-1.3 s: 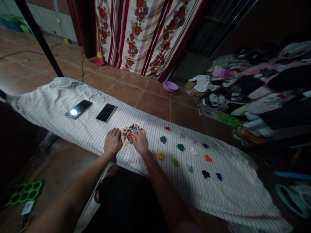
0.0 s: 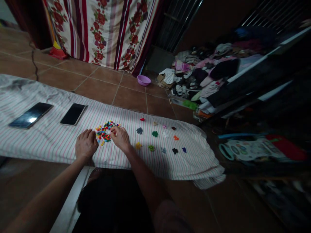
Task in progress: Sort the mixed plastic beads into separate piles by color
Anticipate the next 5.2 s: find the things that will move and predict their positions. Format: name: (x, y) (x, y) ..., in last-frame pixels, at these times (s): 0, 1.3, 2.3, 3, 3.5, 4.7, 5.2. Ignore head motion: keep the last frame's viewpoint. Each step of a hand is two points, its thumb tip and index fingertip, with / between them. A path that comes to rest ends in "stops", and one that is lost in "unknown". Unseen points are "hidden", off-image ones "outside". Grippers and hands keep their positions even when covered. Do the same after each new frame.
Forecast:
small black bead: (111, 131) (173, 152) (177, 152) hidden hidden hidden hidden
small brown bead: hidden hidden hidden hidden hidden (100, 135) (107, 134)
right hand: (112, 133)/(110, 132) (174, 156)/(173, 153) (178, 155)/(176, 152) (120, 143)/(114, 141) (104, 136)/(102, 135) (103, 136)/(102, 136) (109, 137)/(107, 135)

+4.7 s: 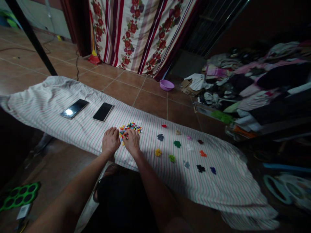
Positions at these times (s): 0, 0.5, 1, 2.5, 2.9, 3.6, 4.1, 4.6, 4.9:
small brown bead: (122, 135) (130, 135) (152, 140) (202, 146) (204, 146) hidden hidden hidden hidden
right hand: (125, 136)/(124, 136) (131, 138)/(129, 136) (153, 142)/(151, 141) (205, 148)/(203, 146) (207, 149)/(203, 146) (182, 137)/(177, 135) (137, 133)/(134, 132) (125, 132)/(122, 132) (124, 132)/(122, 132)

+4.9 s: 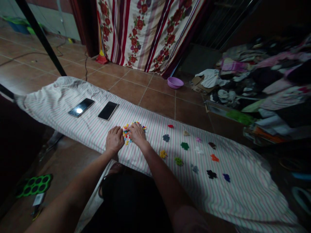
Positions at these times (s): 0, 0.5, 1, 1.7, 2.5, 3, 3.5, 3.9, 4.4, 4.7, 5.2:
small brown bead: hidden hidden hidden (131, 129) (146, 129) (187, 140) (216, 150) (213, 146) hidden hidden hidden
right hand: (128, 132)/(126, 131) (128, 130)/(127, 131) (129, 130)/(129, 131) (131, 131)/(130, 128) (147, 128)/(145, 129) (187, 141)/(188, 140) (216, 152)/(216, 149) (214, 151)/(213, 147) unknown

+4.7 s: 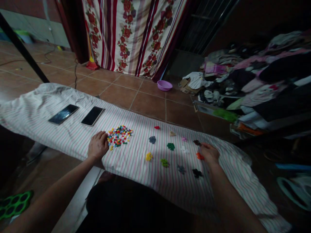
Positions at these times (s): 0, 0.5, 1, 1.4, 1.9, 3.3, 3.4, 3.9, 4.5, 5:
small gray bead: hidden hidden hidden hidden hidden hidden hidden (121, 132) (127, 132) (147, 134)

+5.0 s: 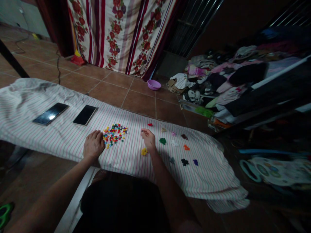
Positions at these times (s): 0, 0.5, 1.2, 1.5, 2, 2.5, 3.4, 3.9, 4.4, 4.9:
small gray bead: (141, 131) (149, 135) hidden hidden hidden hidden hidden hidden hidden hidden
small dark gray bead: hidden hidden hidden hidden hidden hidden hidden (121, 129) (125, 128) (144, 131)
left hand: (102, 139)/(104, 134) (102, 138)/(103, 134) (101, 135)/(96, 128) stops
right hand: (142, 133)/(141, 130) (152, 138)/(148, 135) (138, 133)/(135, 131) (127, 134)/(125, 131) (126, 133)/(123, 131) (123, 132)/(122, 131) (123, 132)/(121, 129) (124, 133)/(120, 129) (128, 129)/(124, 127) (146, 132)/(143, 130)

